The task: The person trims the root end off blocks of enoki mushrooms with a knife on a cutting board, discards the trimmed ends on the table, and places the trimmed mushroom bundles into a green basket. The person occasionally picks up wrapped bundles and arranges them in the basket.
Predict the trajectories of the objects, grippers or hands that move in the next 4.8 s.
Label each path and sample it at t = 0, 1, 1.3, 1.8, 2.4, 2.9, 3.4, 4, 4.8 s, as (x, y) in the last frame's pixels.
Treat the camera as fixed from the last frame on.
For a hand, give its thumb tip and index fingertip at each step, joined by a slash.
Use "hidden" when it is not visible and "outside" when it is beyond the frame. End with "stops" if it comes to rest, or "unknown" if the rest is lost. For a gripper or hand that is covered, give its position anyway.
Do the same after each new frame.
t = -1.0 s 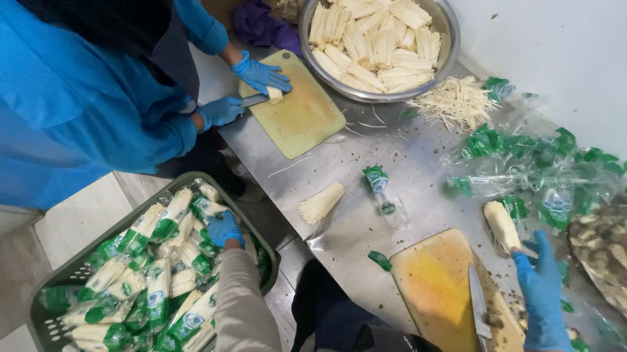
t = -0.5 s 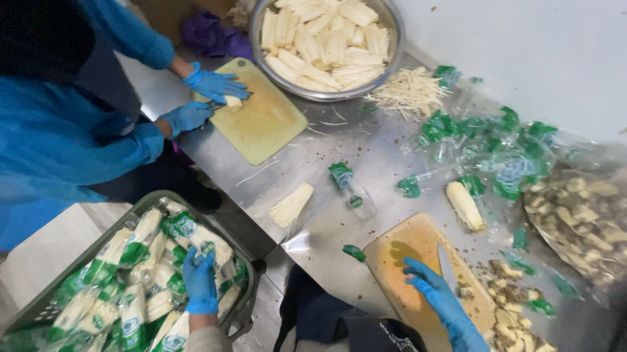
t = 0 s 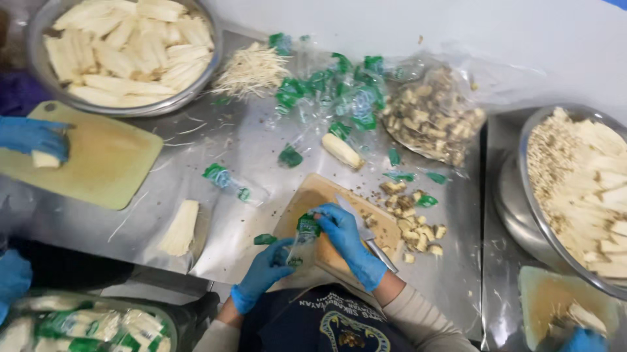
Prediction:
enoki mushroom bundle: (302, 244) (348, 238) (343, 232) (334, 254) (323, 236) (343, 220) stops
enoki mushroom bundle: hidden hidden hidden hidden hidden hidden (77, 319) (239, 265) (334, 244)
green and clear plastic wrapper: (304, 240) (354, 236) (351, 228) (338, 249) (317, 226) (396, 91) (392, 82) (387, 72) (387, 72)
green and clear plastic wrapper: hidden hidden hidden hidden hidden hidden (70, 320) (239, 259) (334, 242)
left hand: (292, 269)/(290, 235) (277, 208)/(279, 213) (339, 250)/(333, 197) (336, 228)/(350, 227) (307, 196)/(319, 198) (340, 208)/(331, 188) (112, 295)/(60, 322) (248, 288)/(221, 262) (335, 232)/(339, 221)
right hand: (315, 217)/(311, 211) (387, 214)/(382, 219) (377, 212)/(370, 213) (346, 249)/(342, 247) (348, 265)/(347, 261) (416, 182)/(434, 174) (339, 245)/(332, 240) (295, 253)/(288, 231) (347, 231)/(346, 229)

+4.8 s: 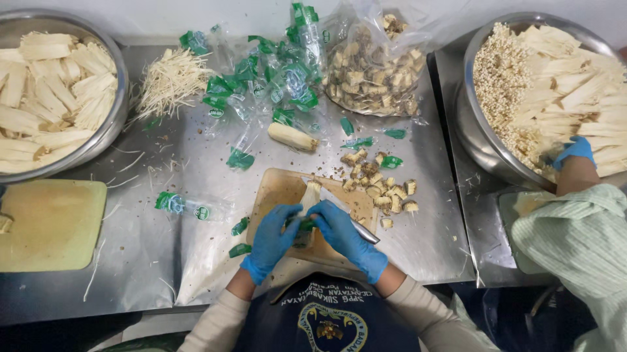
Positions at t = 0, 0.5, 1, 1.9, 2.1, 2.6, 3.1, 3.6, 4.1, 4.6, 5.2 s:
enoki mushroom bundle: (311, 198) (311, 198) (311, 198) (311, 198) (311, 198) (311, 198) (311, 198) (308, 214) (318, 216) (322, 217) (315, 225)
enoki mushroom bundle: (303, 233) (302, 236) (308, 246) (311, 248) (313, 236) (312, 219) (341, 204) (331, 243) (320, 244) (326, 245) (329, 238)
steel-handled knife: (348, 217) (348, 217) (348, 217) (348, 217) (348, 217) (348, 217) (348, 217) (348, 217) (348, 217) (350, 206) (357, 245)
green and clear plastic wrapper: (303, 231) (302, 233) (300, 244) (305, 237) (309, 225) (309, 219) (331, 206) (204, 164) stops
left hand: (299, 221)/(299, 209) (300, 225)/(299, 219) (280, 245)/(284, 239) (301, 228)/(297, 227) (290, 222)/(291, 219) (297, 217)/(302, 214) (324, 235)/(325, 220) (316, 203)/(287, 183) (319, 226)/(319, 198) (322, 228)/(315, 203) (335, 252)/(319, 212)
right hand: (314, 215)/(313, 213) (311, 227)/(313, 222) (391, 176)/(400, 172) (309, 229)/(308, 225) (329, 211)/(326, 209) (314, 215)/(312, 191) (353, 201)/(351, 194) (344, 225)/(340, 222) (334, 230)/(336, 221) (359, 234)/(361, 213) (358, 264)/(358, 258)

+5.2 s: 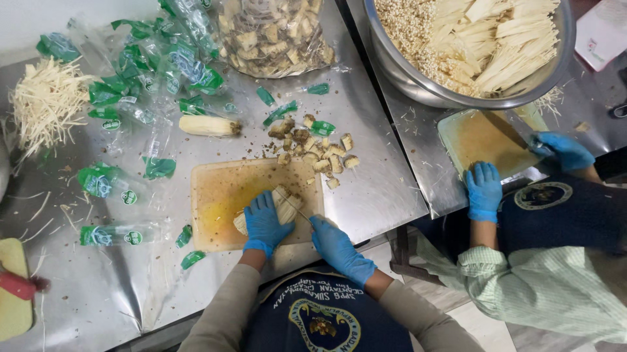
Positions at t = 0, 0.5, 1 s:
enoki mushroom bundle: (263, 206) (263, 207) (250, 216)
steel-handled knife: (304, 215) (300, 210) (293, 192)
right hand: (316, 229)/(314, 224) (307, 221)/(303, 215) (304, 201)/(302, 197)

